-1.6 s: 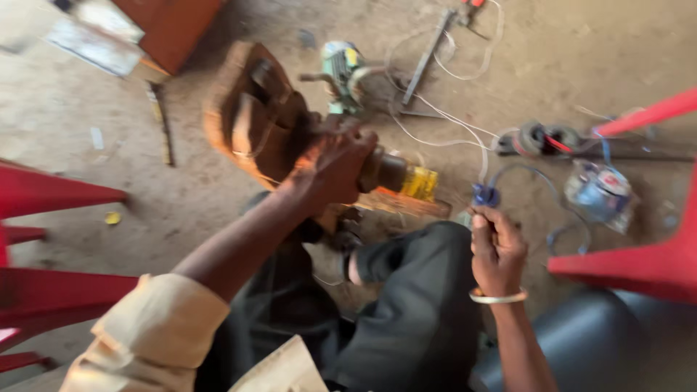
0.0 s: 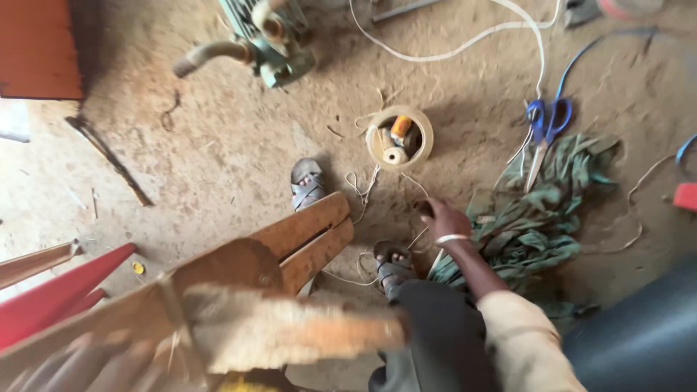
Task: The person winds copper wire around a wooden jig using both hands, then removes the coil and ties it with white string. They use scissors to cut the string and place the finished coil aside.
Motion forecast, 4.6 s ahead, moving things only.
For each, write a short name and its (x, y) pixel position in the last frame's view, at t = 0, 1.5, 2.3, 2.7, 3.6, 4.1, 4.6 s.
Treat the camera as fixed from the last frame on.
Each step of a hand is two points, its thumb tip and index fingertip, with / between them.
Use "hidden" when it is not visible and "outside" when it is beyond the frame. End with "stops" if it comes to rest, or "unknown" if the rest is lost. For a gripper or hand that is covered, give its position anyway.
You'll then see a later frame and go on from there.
wooden winding jig with yellow-taped tip: (185, 327) outside (132, 376) outside outside outside (43, 344)
copper wire coil: hidden hidden outside outside (353, 376) (323, 229) (302, 289)
left hand: (218, 379)/(154, 315) outside outside/(201, 362) outside outside outside (203, 341)/(87, 322)
right hand: (417, 208)/(422, 190) (590, 339)/(580, 298) outside (364, 372)/(361, 343) outside/(356, 378) (343, 177)/(334, 167) (408, 364)/(375, 351)

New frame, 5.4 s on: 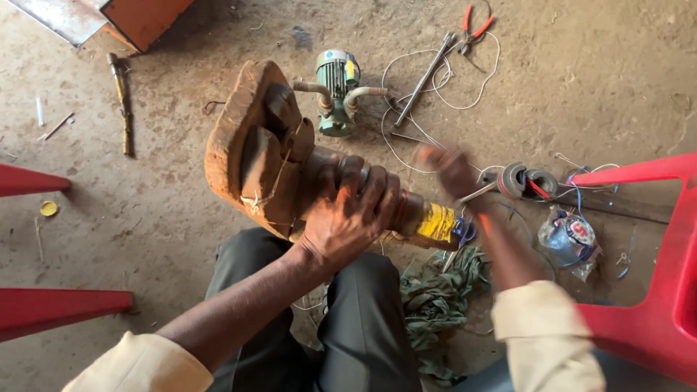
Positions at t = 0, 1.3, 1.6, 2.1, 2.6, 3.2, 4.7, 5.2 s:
wooden winding jig with yellow-taped tip: (310, 183) (290, 166) (308, 180) (306, 170) (300, 160) (313, 195) (244, 203) (241, 205)
copper wire coil: (401, 209) (383, 183) (396, 202) (399, 195) (392, 176) (403, 224) (347, 198) (340, 192)
left hand: (384, 203)/(389, 172) (358, 183)/(366, 147) (371, 200)/(381, 168) (368, 189)/(405, 168) (372, 173)/(400, 150) (379, 226)/(409, 206) (329, 216)/(359, 207) (315, 217)/(349, 206)
right hand: (412, 169)/(408, 170) (375, 248)/(371, 242) (415, 153)/(412, 153) (381, 215)/(383, 206) (386, 261)/(387, 249) (448, 129)/(444, 130) (450, 364)/(446, 344) outside

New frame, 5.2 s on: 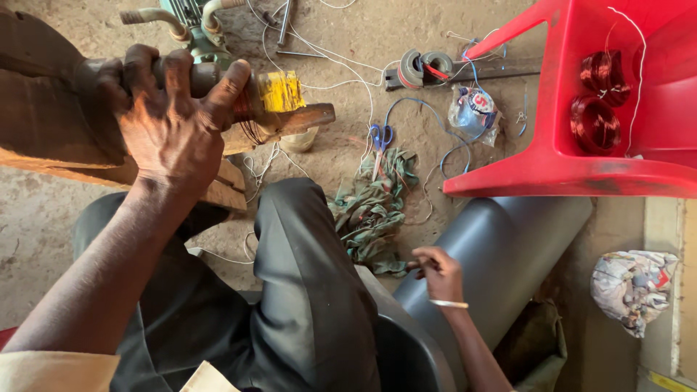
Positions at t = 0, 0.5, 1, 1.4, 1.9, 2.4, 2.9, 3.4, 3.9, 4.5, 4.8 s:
wooden winding jig with yellow-taped tip: (93, 107) (97, 106) (102, 92) (105, 99) (121, 109) (114, 84) (166, 106) (107, 77) (119, 81) (105, 85) (98, 87)
copper wire coil: (242, 103) (218, 84) (250, 92) (260, 106) (271, 133) (269, 81) (300, 126) (272, 89) (261, 89) (247, 97) (238, 105)
left hand: (202, 108)/(234, 79) (179, 107)/(208, 74) (203, 109)/(240, 62) (246, 113)/(255, 78) (242, 130)/(268, 93) (222, 89)/(248, 36) (263, 122)/(284, 80) (222, 82)/(233, 38) (236, 90)/(246, 47) (223, 94)/(234, 53) (226, 104)/(230, 59)
right hand: (419, 259)/(415, 253) (531, 372)/(536, 384) (497, 300)/(497, 295) (367, 127)/(363, 111) (283, 99)/(265, 90) (269, 142)/(262, 134) (290, 57)/(291, 57) (421, 192)/(425, 193) (333, 138)/(336, 118) (252, 119)/(256, 90) (242, 117)/(250, 83)

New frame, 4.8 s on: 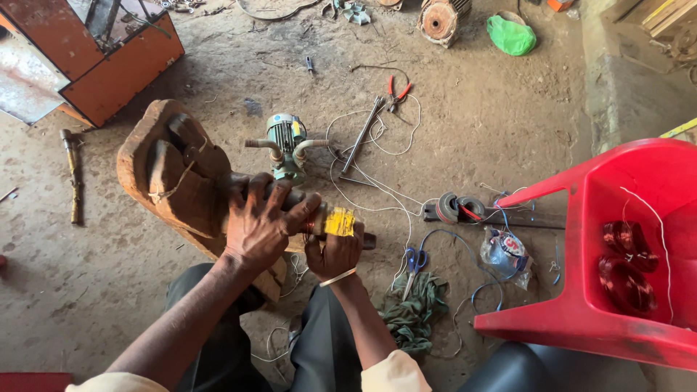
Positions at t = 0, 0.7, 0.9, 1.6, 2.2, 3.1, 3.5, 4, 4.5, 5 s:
wooden winding jig with yellow-taped tip: (229, 201) (254, 187) (259, 183) (236, 184) (240, 183) (228, 180) (223, 189) (230, 183) (225, 182) (214, 178)
copper wire coil: (310, 224) (337, 217) (337, 215) (312, 208) (316, 208) (300, 203) (298, 210) (311, 203) (340, 213) (397, 270)
left hand: (305, 223)/(317, 196) (318, 213)/(339, 191) (319, 211)/(342, 190) (296, 202)/(314, 181) (294, 200)/(319, 180) (285, 196)/(307, 174) (293, 209)/(309, 184) (285, 198)/(306, 170) (284, 196)/(294, 172) (272, 191)/(288, 159)
right hand: (311, 234)/(323, 210) (330, 225)/(338, 207) (326, 220)/(339, 207) (288, 228)/(303, 204) (294, 233)/(297, 204) (390, 279)/(406, 262) (359, 163)/(328, 163) (360, 165)/(310, 182) (354, 176)/(348, 202) (434, 251)/(434, 270)

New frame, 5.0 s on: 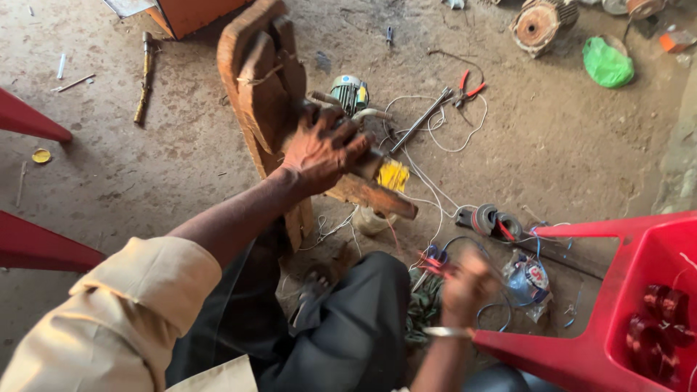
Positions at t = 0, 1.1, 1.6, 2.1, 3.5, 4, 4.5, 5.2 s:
wooden winding jig with yellow-taped tip: (294, 131) (223, 196) (239, 211) (248, 208) stops
copper wire coil: (436, 265) (448, 315) (413, 318) (419, 281) (405, 267) (383, 271) (319, 312) (331, 335)
left hand: (348, 159)/(373, 135) (179, 176)/(165, 158) (199, 225)/(188, 199) (311, 251)/(319, 245) (343, 242)/(348, 229) (370, 284)/(391, 220) (315, 278)/(315, 301) (312, 283)/(321, 306)
right hand: (478, 259)/(468, 276) (486, 314)/(467, 343) (449, 311)/(447, 344) (449, 273)/(436, 296) (441, 260)/(426, 287) (411, 257)/(405, 284) (337, 276)/(339, 287) (361, 326)/(365, 316)

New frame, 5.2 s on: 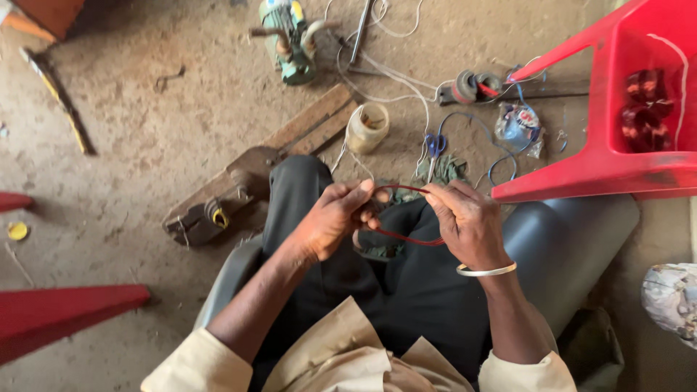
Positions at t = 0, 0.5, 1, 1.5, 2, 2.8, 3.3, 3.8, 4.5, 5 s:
copper wire coil: (405, 215) (395, 225) (404, 232) (390, 243) (382, 236) (382, 237) (380, 233) (385, 240) stops
left hand: (367, 183)/(383, 200) (378, 200)/(383, 212) (377, 199)/(381, 213) (362, 207)/(364, 221) (361, 211)/(366, 222) (366, 214)/(371, 224) (363, 212)/(366, 222) (366, 213)/(372, 224) (365, 214)/(369, 225) (362, 214)/(366, 223)
right hand: (429, 193)/(428, 185) (411, 206)/(409, 196) (572, 207)/(587, 193) (419, 276)/(408, 260) (393, 271)/(388, 261) (389, 278)/(392, 260) (397, 269)/(414, 250) (396, 269)/(418, 229) (399, 268)/(426, 245) (405, 263)/(428, 247)

